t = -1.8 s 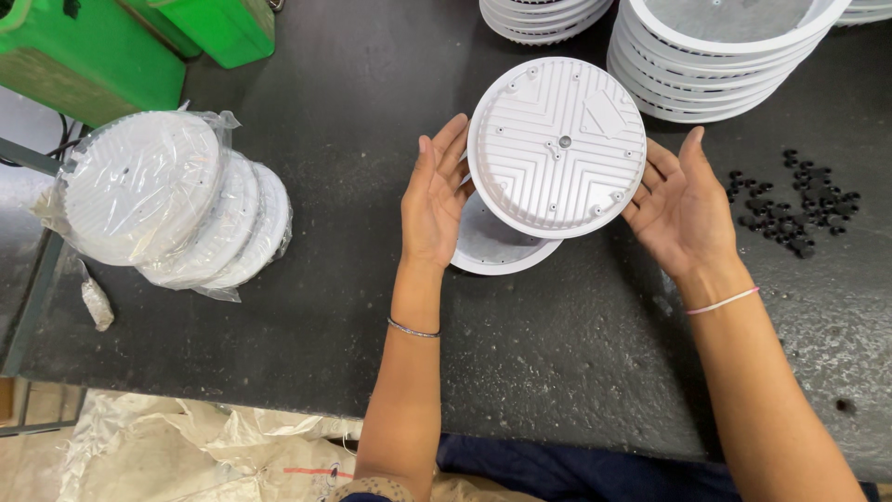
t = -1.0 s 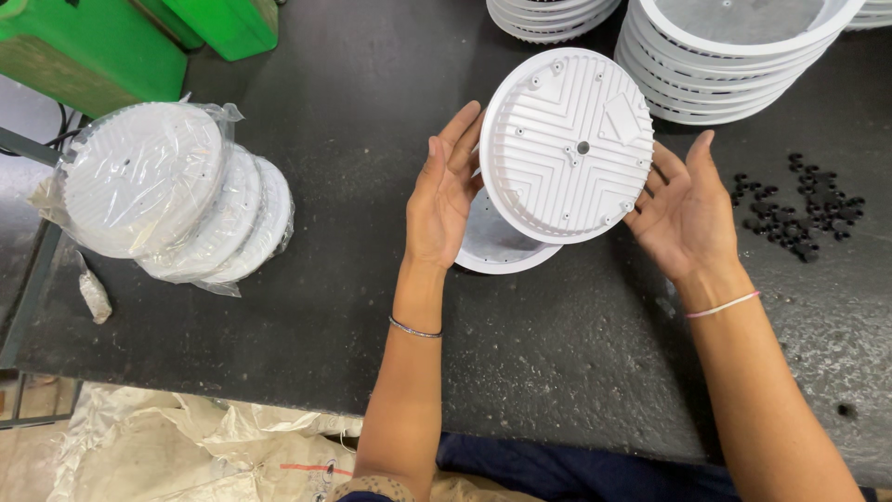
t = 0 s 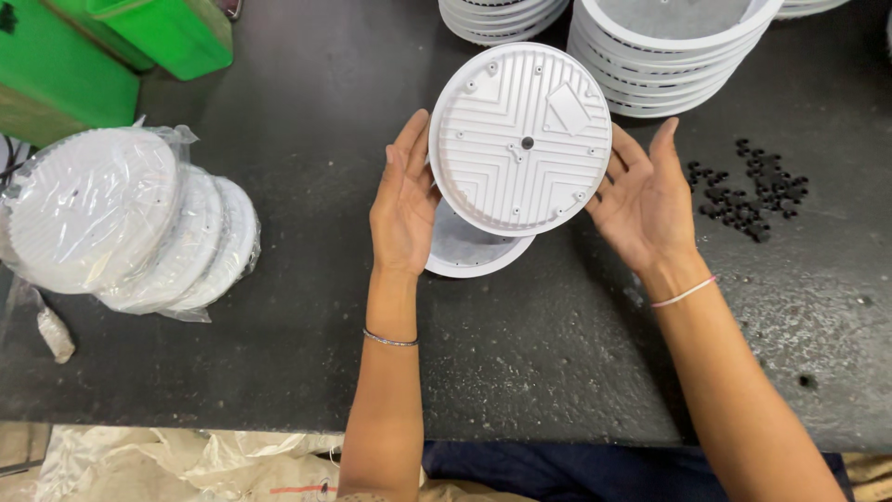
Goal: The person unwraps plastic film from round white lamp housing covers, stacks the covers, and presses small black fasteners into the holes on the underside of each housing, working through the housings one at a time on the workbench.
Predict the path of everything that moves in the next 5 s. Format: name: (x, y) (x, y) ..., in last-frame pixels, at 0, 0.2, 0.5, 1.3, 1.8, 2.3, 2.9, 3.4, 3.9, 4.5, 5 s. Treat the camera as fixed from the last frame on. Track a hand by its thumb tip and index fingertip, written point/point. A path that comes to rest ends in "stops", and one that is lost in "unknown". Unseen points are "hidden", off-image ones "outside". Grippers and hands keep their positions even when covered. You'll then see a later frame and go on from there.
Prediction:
round white lamp housing: (521, 139) (525, 132) (523, 123) (515, 201) (520, 202) (526, 205) (516, 207) (522, 204) (531, 197) (421, 161) (461, 94)
left hand: (388, 148)/(423, 114) (391, 149)/(424, 111) (387, 153)/(427, 105) (389, 158)/(469, 120) (393, 160)/(472, 122) (393, 166)/(474, 127) (396, 165)/(475, 128) (397, 161)/(475, 128) (420, 155)/(468, 137) (360, 161)/(391, 112) (349, 162)/(387, 103)
right hand: (679, 119)/(588, 119) (692, 119)/(596, 113) (706, 116)/(607, 107) (700, 126)/(599, 107) (696, 127)/(597, 111) (705, 123)/(604, 106) (710, 125)/(600, 108) (713, 125)/(602, 105) (712, 126)/(612, 96) (491, 247)/(471, 201) (563, 177)/(519, 157)

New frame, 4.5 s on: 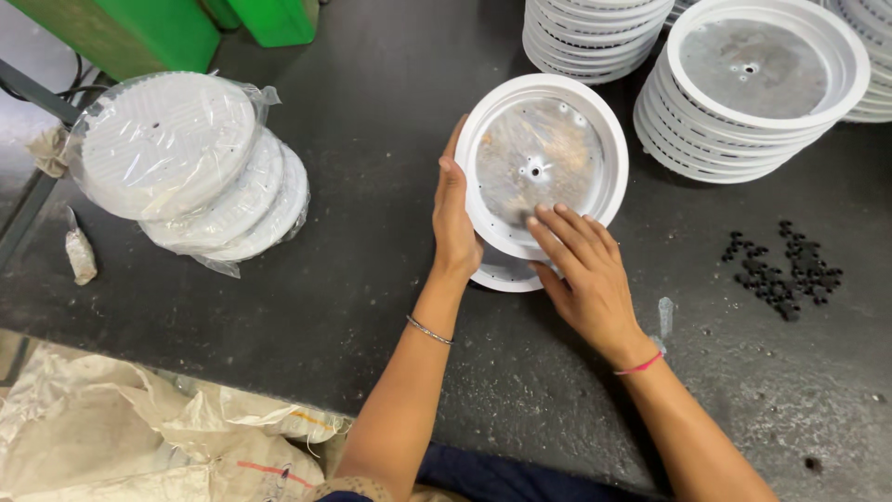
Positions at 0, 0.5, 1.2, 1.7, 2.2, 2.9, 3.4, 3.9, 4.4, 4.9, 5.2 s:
round white lamp housing: (541, 167) (617, 118) (771, 52) (775, 52) (774, 55) (764, 79) stops
round white lamp housing: (507, 268) (507, 268) (507, 268) (507, 268) (507, 268) (507, 268) (521, 217) (539, 191) (550, 182) (547, 180) (549, 207)
left hand: (439, 158)/(472, 120) (433, 156)/(472, 111) (388, 149)/(428, 102) (394, 148)/(427, 105) (401, 148)/(427, 106) (405, 149)/(428, 153) (421, 149)/(452, 157) (441, 151)/(452, 127) (462, 161)/(457, 122) (453, 158)/(458, 148) (477, 170)/(481, 160)
right hand: (536, 267)/(532, 219) (624, 217)/(588, 188) (745, 109)/(727, 90) (753, 120)/(726, 88) (756, 120)/(734, 103) (633, 191)/(627, 159) (589, 248)/(579, 223) (607, 233)/(603, 211) (624, 222)/(617, 209) (615, 216)/(617, 199) (627, 209)/(619, 199)

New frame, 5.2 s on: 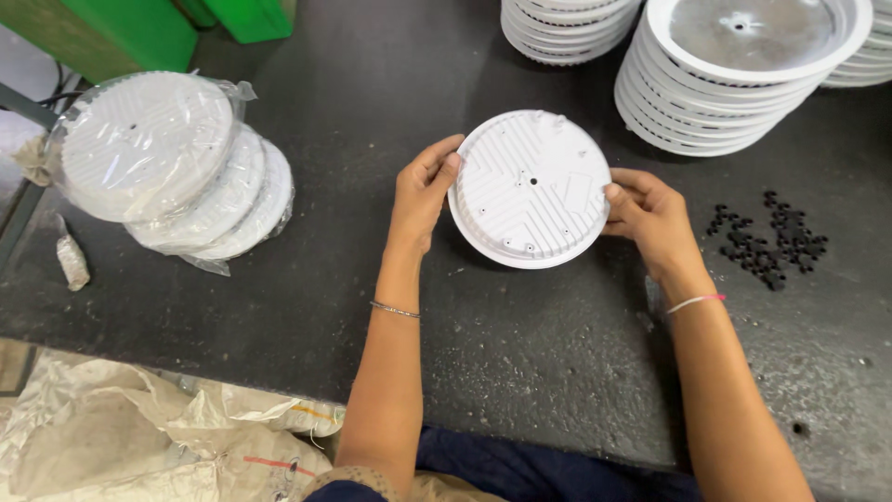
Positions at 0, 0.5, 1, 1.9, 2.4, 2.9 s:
round white lamp housing: (530, 188) (535, 227) (535, 228) (535, 226) (531, 227) (528, 227)
left hand: (458, 155)/(462, 145) (494, 192)/(484, 183) (495, 190)/(482, 182) (497, 192)/(483, 182) (501, 189)/(485, 183) (503, 189)/(488, 186)
right hand: (610, 187)/(603, 178) (737, 182)/(740, 169) (769, 201)/(783, 194) (781, 208)/(788, 195) (781, 207)/(792, 194) (558, 211)/(555, 202)

